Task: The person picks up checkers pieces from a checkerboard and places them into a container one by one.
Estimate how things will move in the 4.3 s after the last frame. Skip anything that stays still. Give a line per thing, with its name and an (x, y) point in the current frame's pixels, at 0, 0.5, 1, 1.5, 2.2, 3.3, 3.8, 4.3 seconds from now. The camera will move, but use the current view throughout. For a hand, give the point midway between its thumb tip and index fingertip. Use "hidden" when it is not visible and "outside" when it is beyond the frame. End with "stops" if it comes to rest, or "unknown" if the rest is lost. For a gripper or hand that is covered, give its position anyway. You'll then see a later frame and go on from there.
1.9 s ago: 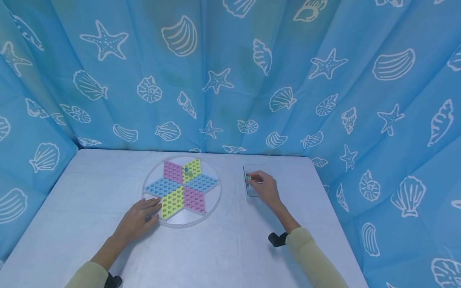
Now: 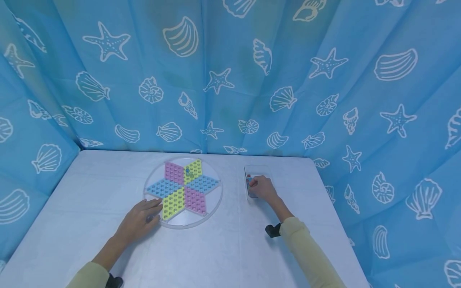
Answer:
right hand: (253, 187) (252, 187) (252, 185) (253, 180) (248, 169) (216, 173) (208, 174) (200, 175)

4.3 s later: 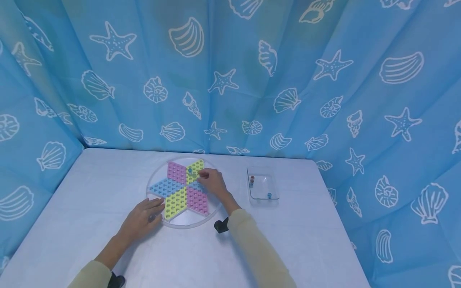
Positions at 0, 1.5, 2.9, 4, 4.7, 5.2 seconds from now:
light green glass marble: (194, 174) (195, 175) (222, 169) (253, 176) (260, 181) (255, 185)
right hand: (203, 175) (200, 175) (226, 169) (256, 175) (262, 180) (259, 184)

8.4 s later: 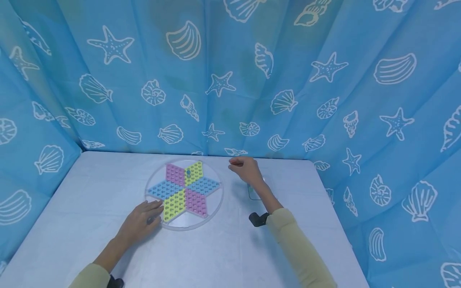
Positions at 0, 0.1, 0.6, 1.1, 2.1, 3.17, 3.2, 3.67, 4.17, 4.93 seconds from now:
clear glass marble: (189, 175) (189, 175) (189, 175) (189, 175) (189, 175) (189, 175) (189, 175) (189, 176) (191, 175) (201, 168)
right hand: (233, 163) (230, 163) (217, 165) (206, 171) (197, 177) (195, 176) (195, 175) (195, 175) (196, 175) (206, 168)

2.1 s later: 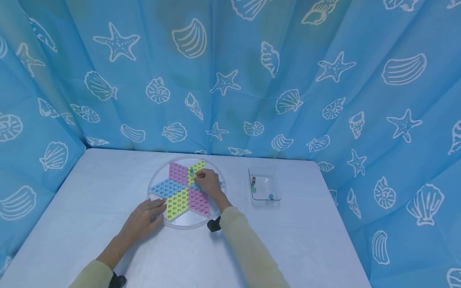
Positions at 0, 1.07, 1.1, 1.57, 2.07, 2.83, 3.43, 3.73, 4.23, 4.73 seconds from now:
clear glass marble: (192, 174) (192, 174) (192, 174) (193, 175) (194, 174) (205, 167) (215, 166) (222, 168) (241, 171) (259, 179)
right hand: (200, 176) (198, 174) (198, 174) (198, 174) (199, 174) (209, 167) (220, 166) (227, 167) (244, 171) (261, 178)

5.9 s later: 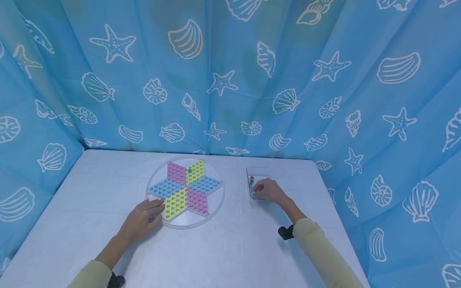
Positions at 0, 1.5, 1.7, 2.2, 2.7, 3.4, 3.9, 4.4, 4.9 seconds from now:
right hand: (256, 190) (255, 191) (256, 187) (255, 173) (243, 168) (225, 167) (215, 168) (207, 170) (202, 170)

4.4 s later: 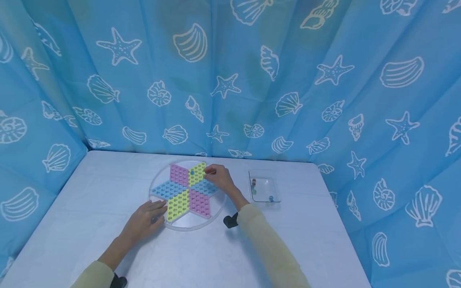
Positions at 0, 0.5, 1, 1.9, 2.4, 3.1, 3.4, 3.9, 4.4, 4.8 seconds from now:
blue glass marble: (192, 173) (192, 173) (192, 173) (192, 173) (192, 173) (194, 174) (197, 172) (205, 167) (216, 164) (229, 164)
right hand: (209, 172) (205, 172) (200, 170) (198, 172) (198, 172) (199, 171) (202, 170) (209, 168) (220, 163) (232, 163)

